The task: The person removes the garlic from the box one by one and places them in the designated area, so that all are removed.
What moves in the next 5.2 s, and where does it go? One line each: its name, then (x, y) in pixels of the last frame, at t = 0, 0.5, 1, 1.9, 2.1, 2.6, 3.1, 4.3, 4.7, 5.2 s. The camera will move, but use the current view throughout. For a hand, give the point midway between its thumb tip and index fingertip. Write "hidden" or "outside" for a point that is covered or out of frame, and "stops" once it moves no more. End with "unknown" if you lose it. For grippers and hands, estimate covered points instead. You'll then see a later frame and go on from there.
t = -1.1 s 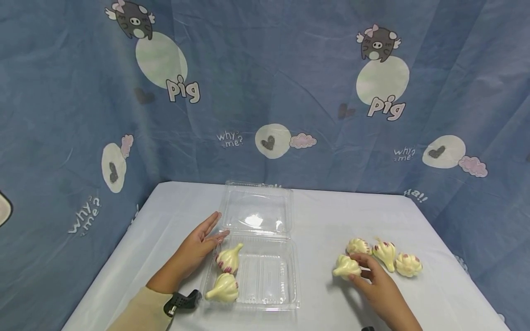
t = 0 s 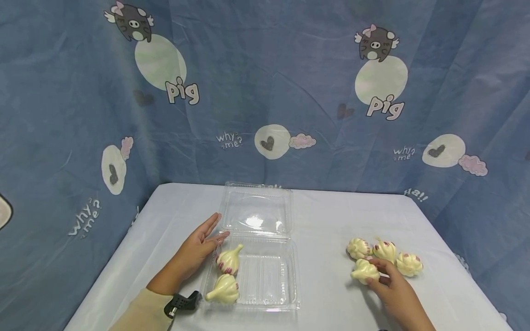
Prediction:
right hand: (353, 267) (359, 264) (362, 263) (360, 266) (360, 265) (364, 262) (364, 256) (294, 277) (277, 275) (255, 273)

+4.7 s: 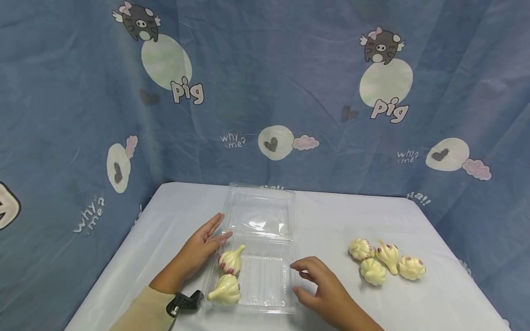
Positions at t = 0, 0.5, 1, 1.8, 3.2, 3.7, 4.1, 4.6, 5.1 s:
right hand: (281, 276) (258, 274) (238, 278) (227, 283) (210, 292) (210, 290) (213, 290) stops

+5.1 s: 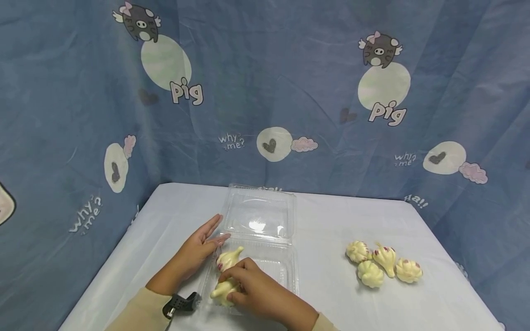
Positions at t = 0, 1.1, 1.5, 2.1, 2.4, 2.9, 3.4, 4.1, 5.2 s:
cream garlic bulb with purple flecks: (227, 292) (229, 288) (234, 284) (239, 280) (247, 274) (258, 269) (267, 267) (281, 267) (302, 267)
right hand: (212, 289) (216, 285) (221, 279) (227, 275) (234, 271) (246, 266) (255, 263) (271, 264) (292, 263)

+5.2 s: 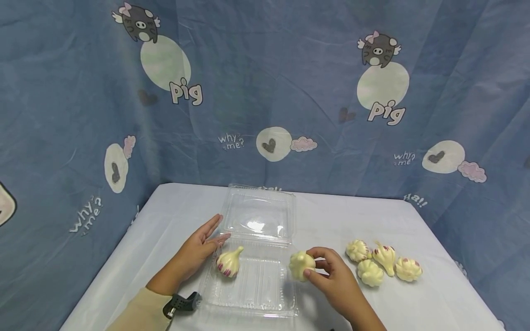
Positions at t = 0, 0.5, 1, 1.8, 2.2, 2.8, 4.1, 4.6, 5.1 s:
cream garlic bulb with purple flecks: (302, 266) (310, 267) (317, 268) (333, 272) (344, 272) (364, 269) (402, 269) (401, 273) (396, 277)
right hand: (292, 263) (299, 263) (305, 263) (321, 265) (332, 265) (355, 260) (392, 263) (393, 267) (387, 271)

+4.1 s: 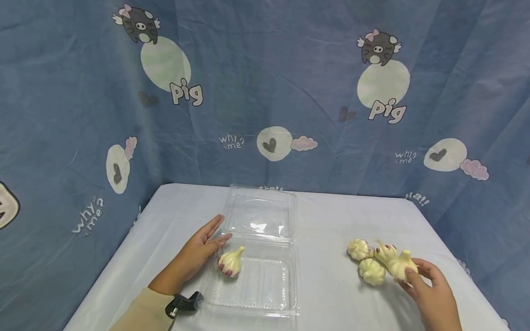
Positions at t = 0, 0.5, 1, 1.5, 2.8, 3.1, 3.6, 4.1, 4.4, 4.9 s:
cream garlic bulb with purple flecks: (403, 268) (402, 272) (398, 275) stops
right hand: (394, 262) (394, 266) (388, 270) (385, 270) (390, 267) (396, 265) (390, 261) (354, 256) (335, 259) (309, 263)

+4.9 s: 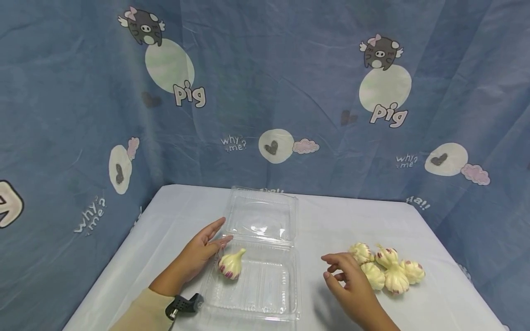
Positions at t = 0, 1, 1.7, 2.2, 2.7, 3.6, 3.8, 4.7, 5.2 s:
right hand: (310, 265) (262, 267) (242, 270) (233, 268) (226, 265) (213, 266) (213, 268) (213, 274) (217, 273)

